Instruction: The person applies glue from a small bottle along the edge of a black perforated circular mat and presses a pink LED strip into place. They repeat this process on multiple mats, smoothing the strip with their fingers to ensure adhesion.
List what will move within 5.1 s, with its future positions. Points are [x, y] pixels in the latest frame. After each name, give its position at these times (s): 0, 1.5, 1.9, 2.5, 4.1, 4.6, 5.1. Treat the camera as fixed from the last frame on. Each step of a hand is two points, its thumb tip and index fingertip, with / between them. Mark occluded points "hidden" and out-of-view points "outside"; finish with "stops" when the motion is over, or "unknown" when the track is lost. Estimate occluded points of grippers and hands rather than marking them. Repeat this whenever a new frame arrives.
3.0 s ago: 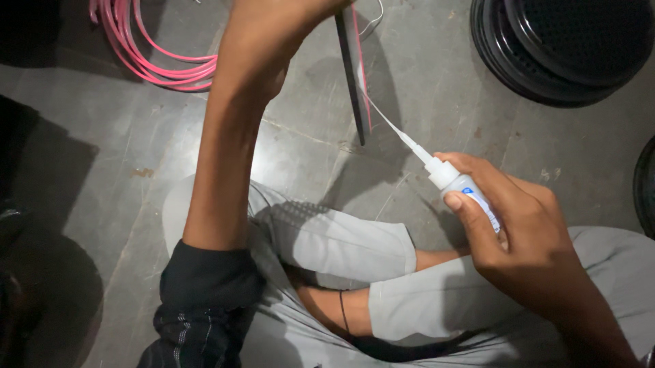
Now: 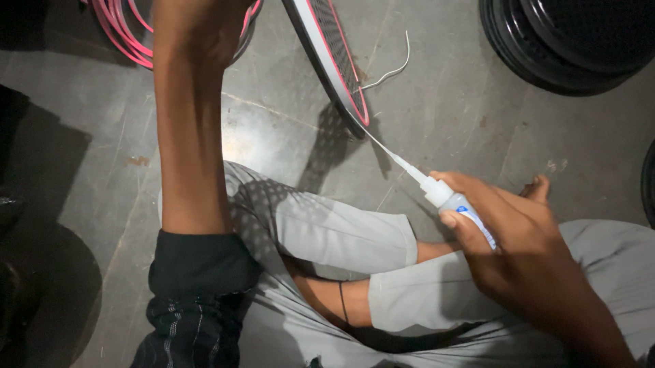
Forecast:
small white glue bottle: [456, 210] [438, 186] [452, 176] [484, 144] [476, 145] [467, 137] [459, 150]
black perforated round mat with pink strip: hidden hidden hidden [303, 26] [359, 55] stops
right hand: [448, 216]/[442, 184] [432, 190]/[425, 166] [445, 183]/[438, 155] [481, 151]/[488, 123] [471, 149]/[478, 130] [463, 144]/[469, 126] [453, 157]/[459, 137]

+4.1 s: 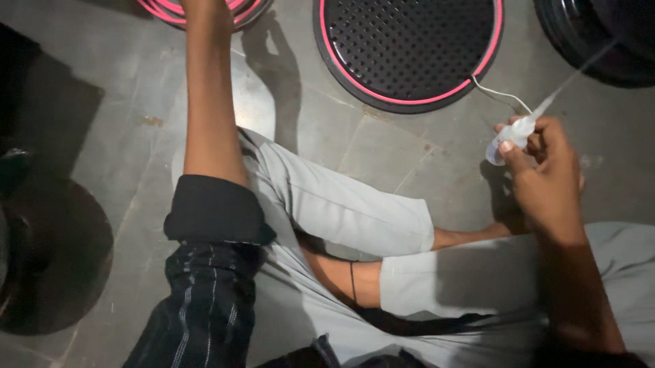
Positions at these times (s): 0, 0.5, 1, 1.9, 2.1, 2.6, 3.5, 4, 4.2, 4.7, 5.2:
small white glue bottle: [510, 139] [502, 130] [489, 142] [476, 145] [463, 155] [445, 173] [448, 165] [452, 164] [459, 166] [491, 155] [489, 148]
right hand: [504, 143]/[514, 123] [496, 136]/[505, 117] [482, 150]/[491, 129] [469, 152]/[477, 133] [457, 158]/[466, 140] [443, 182]/[451, 161] [448, 167]/[454, 156] [453, 167]/[460, 157] [462, 170]/[466, 158] [491, 154]/[501, 140] [488, 149]/[501, 135]

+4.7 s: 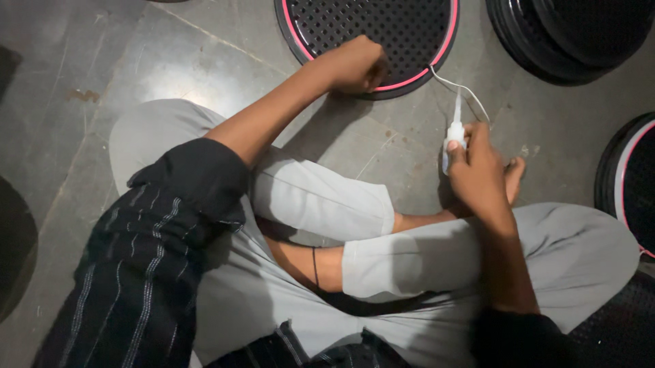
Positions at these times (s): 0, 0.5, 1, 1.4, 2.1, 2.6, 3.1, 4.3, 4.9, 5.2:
small white glue bottle: [454, 143] [454, 138] [447, 140] [451, 136] [453, 129] [455, 127] [448, 130] [452, 134] [458, 140] [498, 141]
left hand: [367, 82]/[371, 82] [369, 81]/[371, 77] [406, 71]/[412, 66] [410, 73]/[424, 65] [408, 72]/[423, 63] [407, 70]/[424, 62] [405, 66]/[425, 59] [408, 68]/[424, 56] [406, 64]/[424, 54] [410, 69]/[425, 52]
right hand: [455, 143]/[463, 131] [452, 138]/[463, 126] [442, 145]/[455, 137] [447, 140]/[455, 136] [453, 130]/[458, 129] [453, 126]/[457, 129] [448, 129]/[451, 130] [449, 130]/[451, 136] [456, 138]/[458, 139] [495, 134]/[506, 128]

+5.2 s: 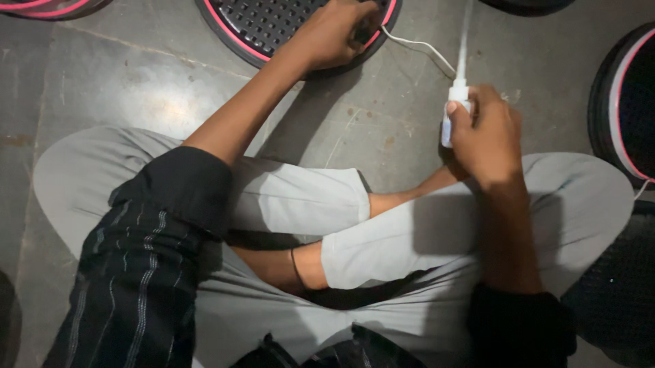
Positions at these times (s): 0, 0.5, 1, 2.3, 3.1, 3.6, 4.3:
small white glue bottle: [455, 110] [481, 8] [466, 25] [470, 28] stops
left hand: [356, 49]/[368, 27] [359, 51]/[369, 31] [351, 54]/[357, 14] [330, 78]/[336, 68] [326, 60]/[323, 53] stops
right hand: [454, 102]/[465, 93] [482, 14]/outside [457, 31]/[474, 11] [356, 63]/[351, 48] [604, 130]/[606, 133] [599, 130]/[605, 129] [601, 127]/[607, 123]

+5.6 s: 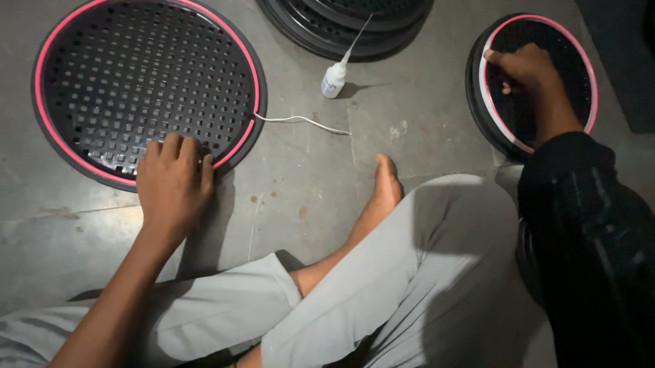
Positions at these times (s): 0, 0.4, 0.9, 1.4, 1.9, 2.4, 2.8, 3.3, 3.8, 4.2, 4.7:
black perforated round mat with pink strip and white rim: [538, 85] [538, 85] [538, 85] [538, 85] [538, 85] [538, 85] [538, 85] [538, 85] [538, 85] [553, 64] [628, 34]
left hand: [210, 160]/[197, 154] [210, 161]/[197, 156] [210, 161]/[197, 153] [210, 161]/[199, 154] [207, 160]/[196, 154] [205, 163]/[191, 156] stops
right hand: [488, 56]/[504, 76] [489, 45]/[499, 71] [510, 50]/[509, 23] [514, 48]/[511, 30] [483, 58]/[494, 33] [458, 118]/[478, 89] [504, 147]/[505, 147] [497, 139]/[500, 137] [482, 147]/[498, 136] [541, 111]/[561, 97] outside

